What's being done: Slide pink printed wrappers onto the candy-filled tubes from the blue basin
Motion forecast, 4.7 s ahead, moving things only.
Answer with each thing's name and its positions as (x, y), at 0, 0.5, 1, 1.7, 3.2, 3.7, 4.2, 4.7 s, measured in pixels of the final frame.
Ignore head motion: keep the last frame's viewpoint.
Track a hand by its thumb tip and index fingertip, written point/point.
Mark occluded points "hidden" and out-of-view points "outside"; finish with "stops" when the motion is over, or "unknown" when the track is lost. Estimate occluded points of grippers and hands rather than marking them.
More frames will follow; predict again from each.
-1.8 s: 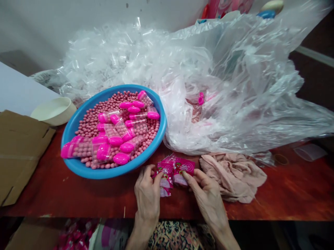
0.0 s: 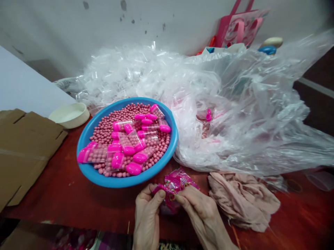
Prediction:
pink printed wrapper: (167, 194) (162, 203) (164, 195) (172, 193) (181, 190) (185, 188) (176, 196) (173, 190)
candy-filled tube with pink cap: (164, 126) (164, 123) (218, 197) (192, 216) (195, 216) (194, 210) (188, 212) (192, 211)
left hand: (164, 188)/(160, 187) (152, 189)/(152, 186) (156, 183)/(156, 181) (166, 184)/(163, 184) (193, 204)/(189, 200) (180, 192)/(173, 177) (180, 197)/(173, 200) (194, 205)/(194, 203)
right hand: (181, 192)/(179, 207) (161, 124)/(160, 126) (215, 191)/(212, 182) (192, 216)/(188, 198) (198, 214)/(205, 184) (195, 216)/(194, 191) (192, 222)/(186, 197) (192, 215)/(192, 193)

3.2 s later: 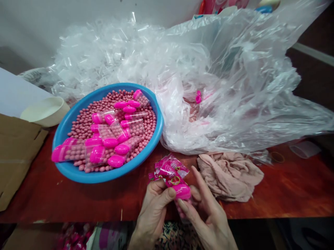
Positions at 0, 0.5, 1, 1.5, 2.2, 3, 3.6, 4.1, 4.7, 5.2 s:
pink printed wrapper: (167, 176) (173, 173) (163, 182) (160, 176) (160, 175) (162, 177) (160, 176) (156, 171) (154, 169) (168, 176)
candy-filled tube with pink cap: (183, 198) (182, 192) (176, 195) (181, 193) (180, 194) (181, 196) (178, 193) (179, 194) (189, 180) (189, 174)
left hand: (178, 188)/(175, 185) (167, 178)/(161, 164) (165, 183)/(159, 186) (180, 188)/(181, 186) (172, 187)/(181, 184) (170, 189)/(184, 188) (167, 173)/(177, 177) (166, 173)/(176, 175) (164, 170)/(169, 175) (189, 184)/(187, 176)
right hand: (184, 196)/(192, 167) (183, 198)/(181, 175) (181, 203)/(173, 182) (180, 197)/(180, 177) (182, 201)/(173, 183) (183, 200)/(172, 184) (179, 200)/(173, 181) (180, 199)/(174, 183) (194, 184)/(189, 173) (187, 179)/(183, 182)

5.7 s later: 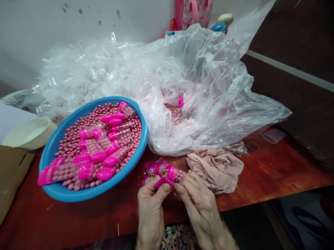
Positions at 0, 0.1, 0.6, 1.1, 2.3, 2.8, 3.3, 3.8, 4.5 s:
pink printed wrapper: (165, 184) (171, 188) (164, 185) (165, 183) (154, 178) (155, 177) (157, 179) (158, 173) (157, 171)
candy-filled tube with pink cap: (176, 175) (176, 175) (176, 175) (176, 175) (182, 190) (179, 193) (178, 191) (178, 189) (176, 183)
left hand: (171, 180)/(168, 178) (170, 179)/(167, 178) (161, 173)/(161, 172) (157, 178)/(156, 185) (149, 171)/(149, 172) (154, 172)/(155, 170) (164, 176)/(163, 176) (167, 178)/(168, 180) (165, 175)/(168, 177)
right hand: (183, 184)/(180, 198) (194, 185)/(190, 187) (196, 175)/(197, 161) (175, 183)/(173, 187) (184, 193)/(184, 183) (185, 196)/(178, 187) (184, 193)/(176, 184) (183, 191)/(177, 181) (179, 189)/(178, 178)

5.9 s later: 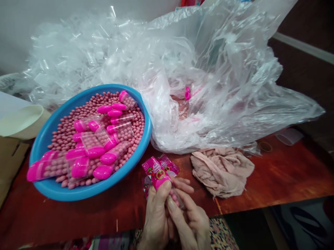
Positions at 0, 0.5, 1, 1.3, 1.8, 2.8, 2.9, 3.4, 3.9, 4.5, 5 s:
pink printed wrapper: (156, 172) (156, 171) (157, 170) (163, 169) (155, 172) (151, 177) (150, 179) (153, 180) (152, 180) (156, 177) (157, 178)
candy-filled tube with pink cap: (168, 190) (167, 187) (167, 183) (172, 182) (168, 184) (166, 190) (165, 192) (164, 193) (163, 191) (166, 190) (168, 190)
left hand: (169, 180)/(183, 184) (168, 175)/(177, 178) (162, 172)/(175, 173) (169, 175)/(182, 176) (161, 174)/(173, 174) (153, 177)/(169, 180) (155, 179)/(168, 181) (149, 184)/(163, 182) (154, 185)/(162, 181) (159, 182)/(169, 178) (163, 184)/(175, 181)
right hand: (169, 199)/(166, 185) (168, 196)/(164, 184) (167, 190)/(164, 183) (171, 186)/(167, 183) (167, 189)/(164, 196) (165, 196)/(160, 195) (166, 199)/(157, 196) (172, 211)/(160, 197) (169, 204)/(160, 195) (176, 201)/(161, 189) (176, 210)/(163, 197)

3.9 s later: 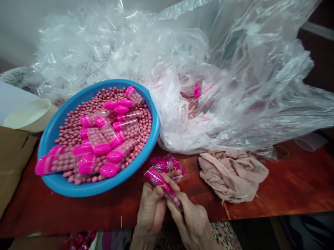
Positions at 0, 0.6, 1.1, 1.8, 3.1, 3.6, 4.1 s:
pink printed wrapper: (158, 181) (162, 178) (163, 179) (163, 176) (167, 180) (176, 181) (171, 181)
candy-filled tube with pink cap: (169, 193) (173, 192) (174, 192) (173, 188) (176, 193) (181, 196) (180, 193)
left hand: (161, 187)/(169, 182) (166, 183)/(176, 180) (170, 185)/(182, 183) (168, 181)/(182, 178) (176, 190)/(186, 187) (175, 185)/(186, 182) (178, 188)/(185, 185)
right hand: (175, 206)/(165, 195) (183, 204)/(167, 190) (183, 213)/(168, 198) (183, 201)/(169, 194) (184, 204)/(170, 196) (188, 200)/(174, 207) (195, 202)/(186, 204)

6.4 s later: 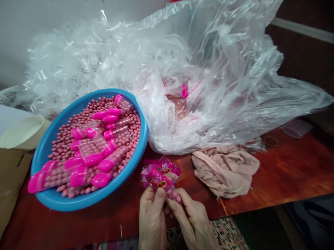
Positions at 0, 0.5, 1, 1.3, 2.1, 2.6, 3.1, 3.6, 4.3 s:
pink printed wrapper: (159, 182) (162, 188) (156, 186) (153, 188) (149, 187) (151, 189) (146, 194) (148, 196) (153, 203)
candy-filled tube with pink cap: (170, 192) (172, 199) (167, 200) (165, 200) (160, 203) (162, 204) (159, 205) (161, 207) (161, 209)
left hand: (164, 185)/(169, 185) (169, 191)/(174, 189) (165, 188)/(174, 190) (161, 191)/(171, 190) (152, 188)/(164, 188) (156, 193)/(169, 204) (152, 196)/(165, 197) (155, 201)/(165, 203) (144, 191)/(146, 196)
right hand: (170, 198)/(168, 209) (176, 204)/(165, 196) (168, 208)/(164, 208) (169, 207)/(160, 204) (160, 210)/(157, 218) (163, 213)/(155, 204) (159, 211)/(156, 218) (161, 211)/(156, 216) (165, 214)/(168, 219)

